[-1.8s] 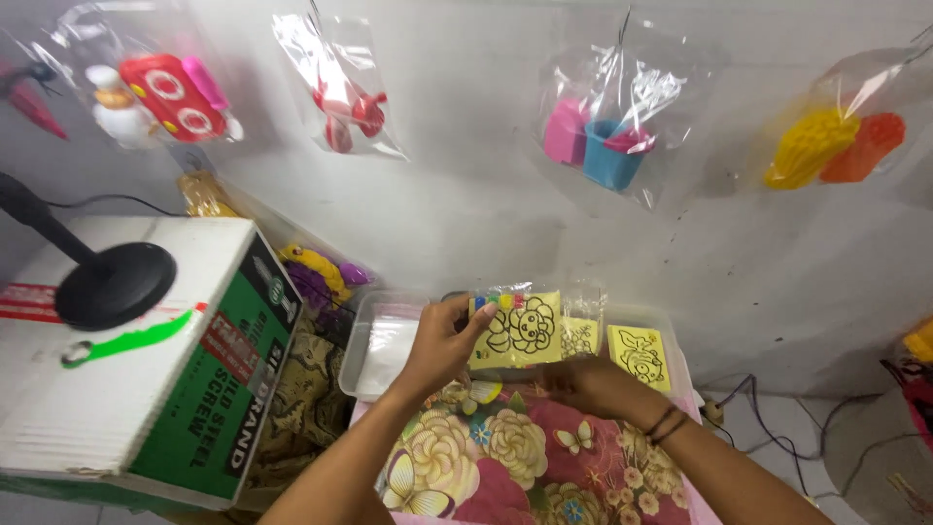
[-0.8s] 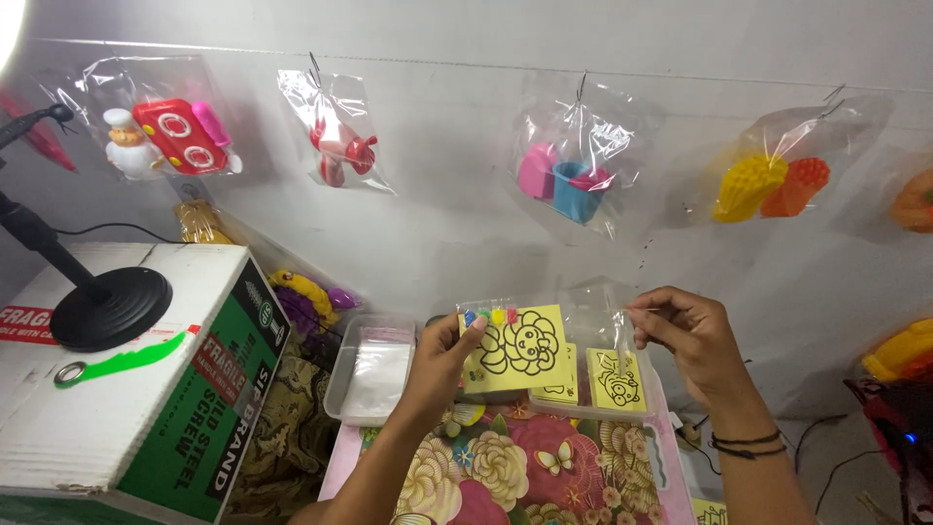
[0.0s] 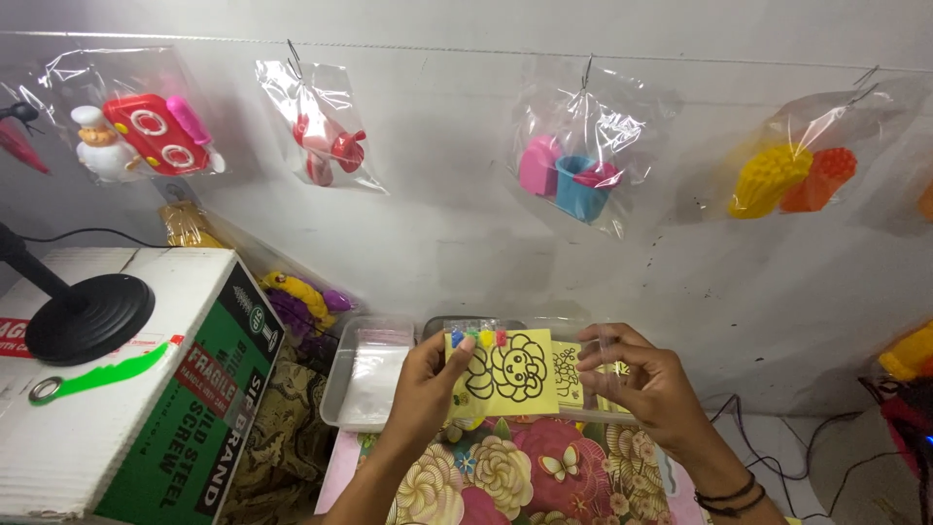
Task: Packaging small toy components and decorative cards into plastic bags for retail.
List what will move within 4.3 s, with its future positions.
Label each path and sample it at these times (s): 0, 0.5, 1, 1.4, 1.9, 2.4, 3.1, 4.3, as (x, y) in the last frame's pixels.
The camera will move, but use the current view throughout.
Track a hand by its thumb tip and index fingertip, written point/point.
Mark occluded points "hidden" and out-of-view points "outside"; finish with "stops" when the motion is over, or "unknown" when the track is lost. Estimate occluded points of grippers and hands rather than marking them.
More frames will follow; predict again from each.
yellow flower-character card with colour packets: (501, 372) (529, 385) (524, 388) (523, 384) (520, 377) (519, 373) (517, 372) (578, 395)
small clear plastic bag: (586, 367) (598, 380) (598, 389) (600, 388) (597, 378) (581, 372) (567, 370) (576, 379)
left hand: (470, 344)/(478, 361) (497, 355)/(503, 375) (519, 389)/(514, 378) (516, 384)/(512, 369) (511, 376)/(507, 363) (509, 371)/(506, 360) (508, 371)/(502, 358) (501, 365)/(500, 351)
right hand: (586, 381)/(580, 375) (563, 387)/(555, 378) (546, 397)/(543, 383) (553, 388)/(551, 373) (563, 385)/(564, 381) (564, 381)/(570, 384) (570, 372)/(559, 366) (611, 358)/(645, 299)

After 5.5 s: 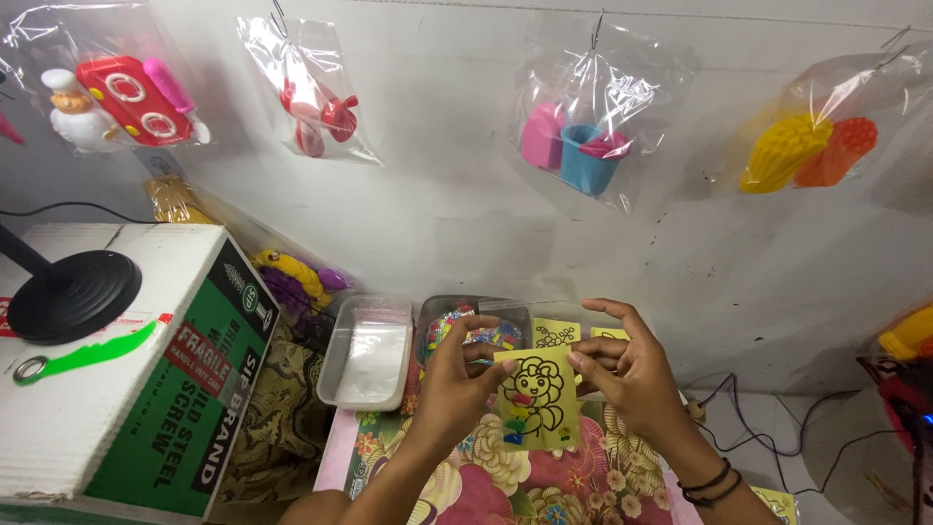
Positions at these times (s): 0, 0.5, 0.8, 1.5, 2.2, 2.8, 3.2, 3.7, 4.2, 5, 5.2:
yellow flower-character card with colour packets: (536, 397) (538, 386) (539, 377) (544, 391) (539, 379) (546, 360) (535, 366) (533, 365) (556, 355) (560, 361) (562, 363)
small clear plastic bag: (535, 382) (538, 379) (539, 374) (544, 390) (539, 379) (546, 360) (535, 366) (533, 365) (556, 355) (560, 361) (562, 363)
left hand: (510, 366)/(498, 324) (502, 358)/(485, 316) (501, 361)/(508, 345) (504, 357)/(505, 351) (510, 366)/(491, 387) (520, 403)/(505, 328) (535, 390)/(487, 333) (546, 390)/(512, 349) (515, 393)/(515, 363) (525, 403)/(533, 384) (530, 407)/(536, 389)
right hand: (573, 362)/(584, 305) (572, 368)/(562, 330) (574, 365)/(565, 343) (576, 354)/(566, 346) (564, 380)/(562, 376) (573, 363)/(568, 353) (560, 368)/(560, 363) (558, 369)/(565, 371) (583, 356)/(579, 342) (570, 382)/(595, 283) (568, 376)/(593, 285)

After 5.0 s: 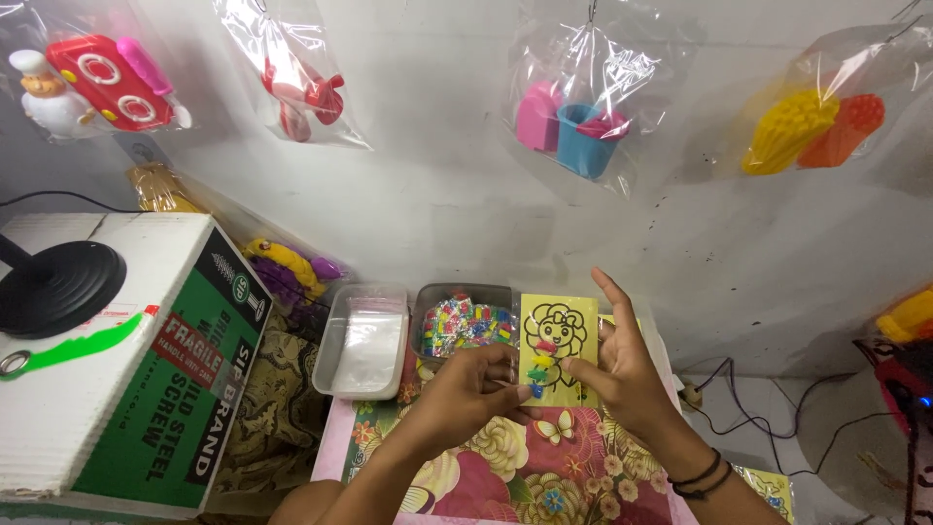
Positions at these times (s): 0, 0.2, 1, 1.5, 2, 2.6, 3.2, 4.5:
yellow flower-character card with colour packets: (558, 350) (560, 351) (556, 351) (541, 369) (538, 361) (769, 347) (810, 480) (756, 484)
small clear plastic bag: (558, 350) (560, 351) (556, 351) (541, 369) (538, 361) (769, 347) (810, 480) (756, 484)
left hand: (523, 393)/(530, 373) (528, 396)/(533, 379) (523, 388)/(515, 388) (515, 366)/(506, 373) (507, 355)/(502, 364) (489, 383)/(480, 383) (428, 371)/(420, 370) unknown
right hand: (568, 371)/(594, 271) (566, 365)/(593, 272) (593, 328)/(601, 347) (571, 341)/(567, 351) (571, 351)/(567, 352) (830, 349)/(833, 345) (851, 502)/(838, 488) (715, 468)/(721, 475)

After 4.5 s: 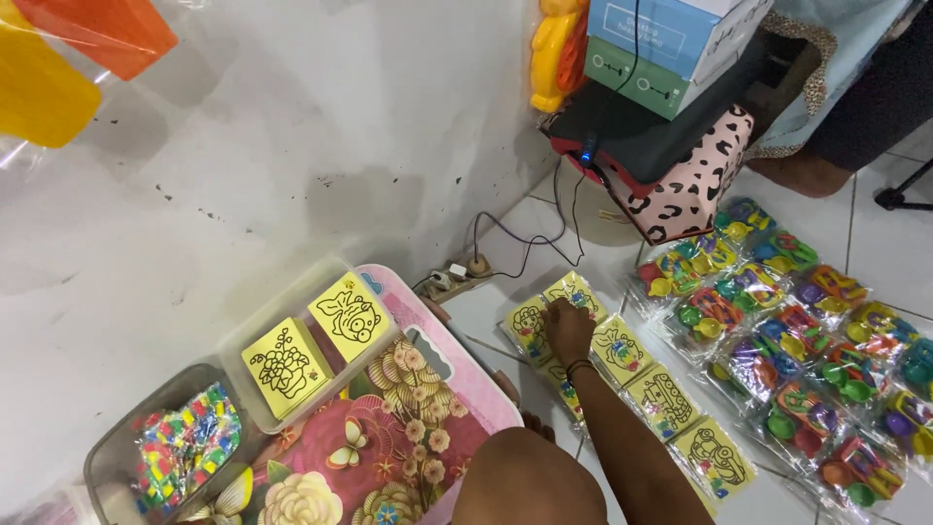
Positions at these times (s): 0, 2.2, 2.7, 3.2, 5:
right hand: (542, 313)/(550, 313) (546, 321)/(549, 303) (553, 317)/(551, 300) (561, 315)/(557, 307) (356, 444)/(365, 427)

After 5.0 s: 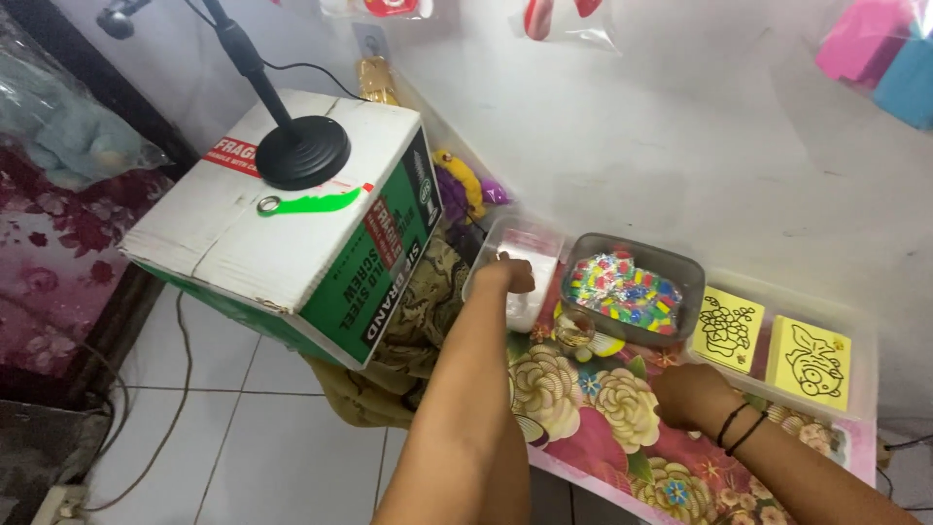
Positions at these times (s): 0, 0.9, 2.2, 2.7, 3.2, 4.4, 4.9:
small clear plastic bag: hidden (530, 261) (673, 315) (669, 340) (687, 321) (692, 331) (672, 323)
left hand: (499, 269)/(505, 255) (533, 245)/(533, 248) (677, 332)/(672, 283) (675, 336)/(645, 336) (666, 336)/(639, 336) (649, 365)/(647, 344) (634, 344)/(632, 334)
right hand: (665, 407)/(681, 408) (660, 397)/(671, 387) (699, 335)/(696, 324) (713, 318)/(715, 310) (746, 315)/(725, 333) (784, 327)/(718, 294) (764, 353)/(792, 354)

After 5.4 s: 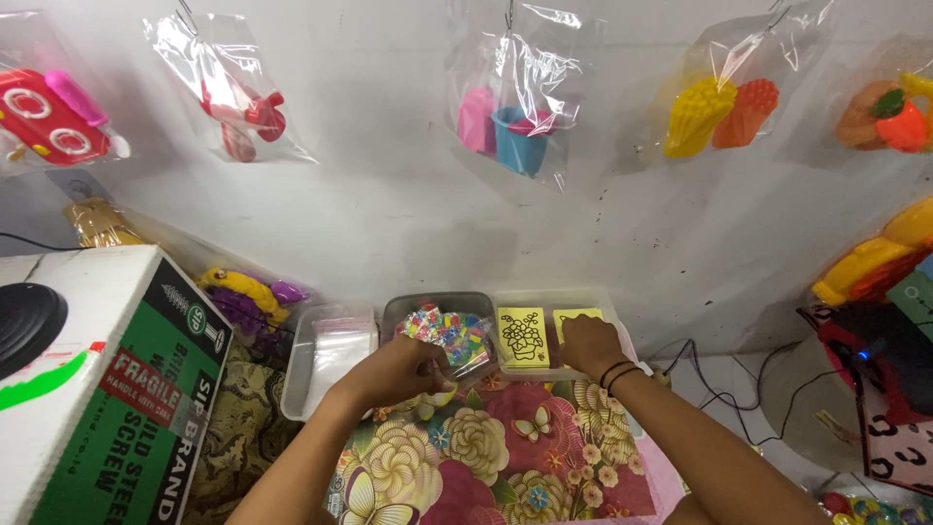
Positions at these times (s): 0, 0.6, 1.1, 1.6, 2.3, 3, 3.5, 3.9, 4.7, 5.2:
small clear plastic bag: (466, 357) (465, 367) (444, 383) (441, 377) (454, 378) (436, 397) (433, 406) (431, 413) (423, 425) (416, 425)
yellow fish drawing card: (579, 324) (523, 335) (481, 349) (484, 362) (491, 359) (470, 381) (474, 389) (467, 396) (446, 406) (448, 397)
left hand: (442, 389)/(447, 381) (434, 395)/(435, 386) (417, 399)/(414, 390) (417, 393)/(413, 383) (437, 397)/(438, 373) (433, 391)/(435, 382) (433, 382)/(436, 384) (436, 388)/(438, 394) (445, 383)/(451, 388) (441, 381)/(453, 376)
right hand: (565, 345)/(578, 344) (559, 310)/(538, 308) (527, 337)/(524, 294) (535, 329)/(521, 309) (532, 334)/(515, 317) (518, 342)/(501, 338) (517, 348)/(497, 344) (510, 355)/(492, 349) (490, 366)/(484, 325) (509, 368)/(518, 377)

